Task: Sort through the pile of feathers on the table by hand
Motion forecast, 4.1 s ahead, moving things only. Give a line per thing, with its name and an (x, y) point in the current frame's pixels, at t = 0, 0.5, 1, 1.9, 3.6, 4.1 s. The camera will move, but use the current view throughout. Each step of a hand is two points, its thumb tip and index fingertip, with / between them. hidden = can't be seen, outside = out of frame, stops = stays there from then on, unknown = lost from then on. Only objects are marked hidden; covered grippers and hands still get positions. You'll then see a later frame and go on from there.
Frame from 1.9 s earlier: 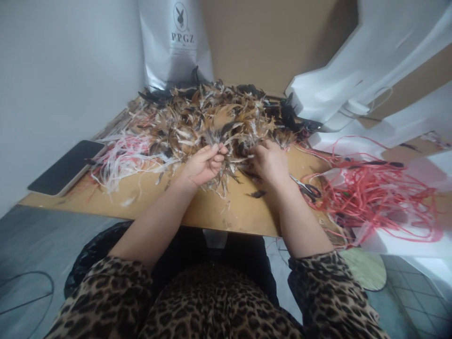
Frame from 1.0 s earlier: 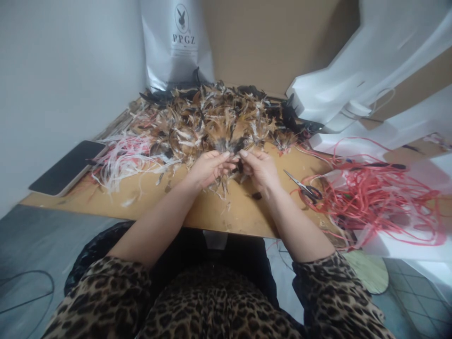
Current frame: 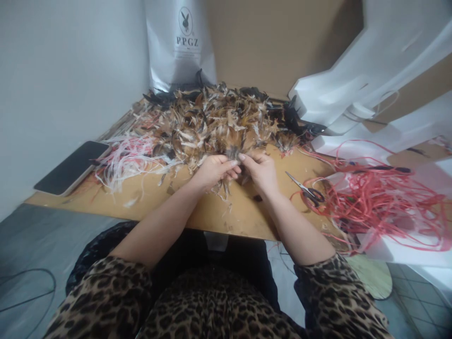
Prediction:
bunch of brown feathers: (234, 144) (241, 145) (242, 146) (244, 147) (228, 140) hidden
right hand: (239, 155)/(243, 166) (236, 160)/(238, 166) (237, 162)/(238, 169) (236, 162)/(239, 172) (239, 156)/(238, 153) (167, 160)/(164, 167)

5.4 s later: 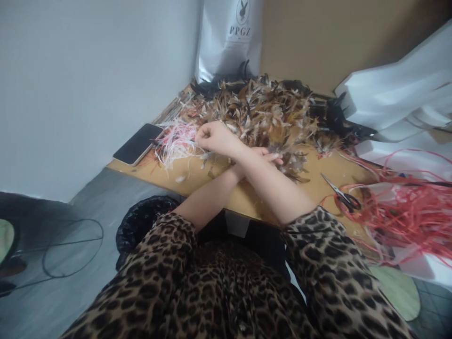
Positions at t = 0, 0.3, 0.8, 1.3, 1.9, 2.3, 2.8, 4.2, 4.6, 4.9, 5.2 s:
bunch of brown feathers: (278, 140) (277, 137) (277, 137) (272, 129) (264, 118) (268, 121) (267, 122) (273, 131) (276, 158) (290, 184) (299, 173)
clump of white plastic strips: hidden (171, 146) (178, 125) (276, 135) (263, 181) stops
single white tying strip: hidden hidden hidden hidden hidden hidden (265, 169) (278, 151) (274, 162) (276, 176) (281, 168)
left hand: (279, 154)/(280, 161) (277, 150)/(277, 155) (275, 151)/(278, 156) (269, 141)/(269, 146) (259, 133)/(264, 135) (265, 136)/(267, 139) (266, 138)/(268, 141) (274, 151)/(271, 158) (276, 169)/(273, 175) (277, 183)/(273, 187) (285, 172)/(280, 177)
right hand: (200, 142)/(197, 146) (177, 141)/(172, 143) (191, 115)/(189, 120) (271, 127)/(274, 130) (266, 171)/(268, 170) (277, 163)/(278, 166) (271, 165)/(267, 167) (290, 150)/(284, 153) (280, 159)/(277, 161) (276, 167)/(277, 169) (281, 159)/(284, 164)

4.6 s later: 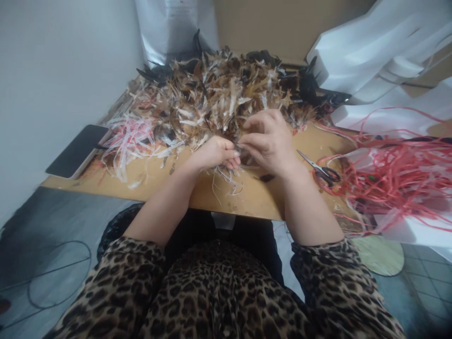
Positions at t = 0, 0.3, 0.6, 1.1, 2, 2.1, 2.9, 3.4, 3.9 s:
bunch of brown feathers: (239, 141) (258, 169) (265, 154) (242, 118) (255, 116) (248, 119) (242, 147) (247, 147) (246, 146)
single white tying strip: (237, 147) (243, 163) (245, 152) (232, 134) (240, 135) (237, 135) (236, 142) (238, 148) (239, 141)
left hand: (242, 154)/(240, 162) (246, 169)/(242, 175) (250, 155)/(246, 163) (234, 131)/(234, 139) (242, 135)/(241, 142) (239, 133)/(239, 141) (240, 145)/(239, 149) (241, 154)/(232, 162) (235, 128)/(238, 135)
right hand: (240, 142)/(240, 145) (239, 153)/(242, 155) (243, 142)/(249, 147) (239, 139)/(237, 144) (241, 131)/(244, 137) (240, 131)/(241, 137) (239, 141)/(239, 146) (244, 141)/(245, 147) (240, 139)/(245, 143)

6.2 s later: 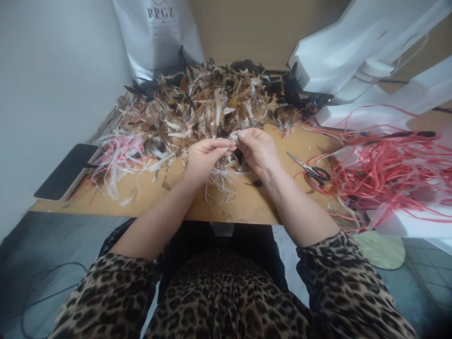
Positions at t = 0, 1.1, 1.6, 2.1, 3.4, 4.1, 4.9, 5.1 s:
bunch of brown feathers: (239, 151) (237, 155) (232, 159) (234, 156) (234, 157) (234, 158) (236, 154) (236, 152)
single white tying strip: (233, 137) (231, 150) (227, 150) (226, 147) (226, 151) (226, 153) (228, 145) (230, 143)
left hand: (229, 146)/(230, 145) (228, 149)/(228, 144) (233, 154)/(229, 151) (227, 147)/(224, 146) (229, 152)/(221, 147) (225, 151)/(227, 151) (226, 146)/(223, 147) (228, 145)/(220, 147)
right hand: (237, 129)/(238, 136) (229, 142)/(229, 146) (222, 144)/(219, 143) (230, 139)/(224, 138) (227, 146)/(229, 146) (227, 150)/(225, 147) (240, 141)/(238, 142) (240, 140)/(239, 142)

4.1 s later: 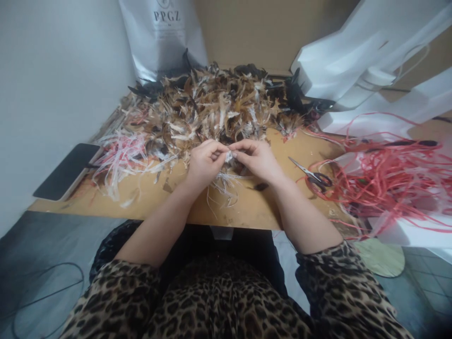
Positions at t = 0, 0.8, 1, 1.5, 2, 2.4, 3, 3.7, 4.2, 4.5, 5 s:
bunch of brown feathers: (237, 162) (239, 157) (239, 156) (239, 155) (228, 118) (230, 126) (232, 126) (234, 119) (235, 120) (237, 119) (235, 116)
single white tying strip: (229, 156) (231, 148) (233, 147) (234, 145) (236, 138) (230, 150) (232, 152) (232, 148) (232, 148) (233, 148) (229, 147)
left hand: (228, 154)/(230, 155) (230, 150)/(226, 151) (231, 148)/(223, 150) (230, 147)/(221, 149) (233, 148)/(221, 146) (238, 157)/(227, 152) (234, 153)/(227, 154) (232, 151)/(227, 151) (232, 149)/(225, 152) stops
right hand: (231, 153)/(228, 151) (243, 145)/(242, 146) (244, 144)/(242, 146) (245, 144)/(243, 145) (250, 136)/(250, 126) (231, 148)/(236, 150) (232, 147)/(236, 151) (236, 143)/(237, 148) (238, 142)/(240, 147) (239, 142)/(241, 147) (233, 143)/(236, 147)

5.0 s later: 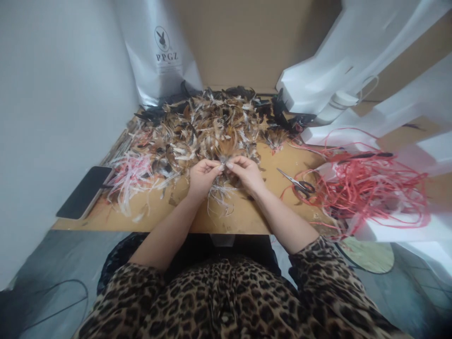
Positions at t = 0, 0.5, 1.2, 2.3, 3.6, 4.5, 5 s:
bunch of brown feathers: (226, 149) (229, 152) (227, 154) (283, 139) (273, 148) stops
left hand: (226, 166)/(220, 167) (229, 170)/(223, 168) (229, 171)/(222, 171) (219, 163)/(218, 162) (206, 153)/(207, 157) (203, 150)/(204, 155) (203, 151)/(205, 154)
right hand: (227, 163)/(230, 165) (225, 165)/(231, 167) (224, 167)/(229, 168) (285, 143)/(283, 148) (225, 165)/(222, 164) (217, 187)/(214, 188) (220, 179)/(221, 182)

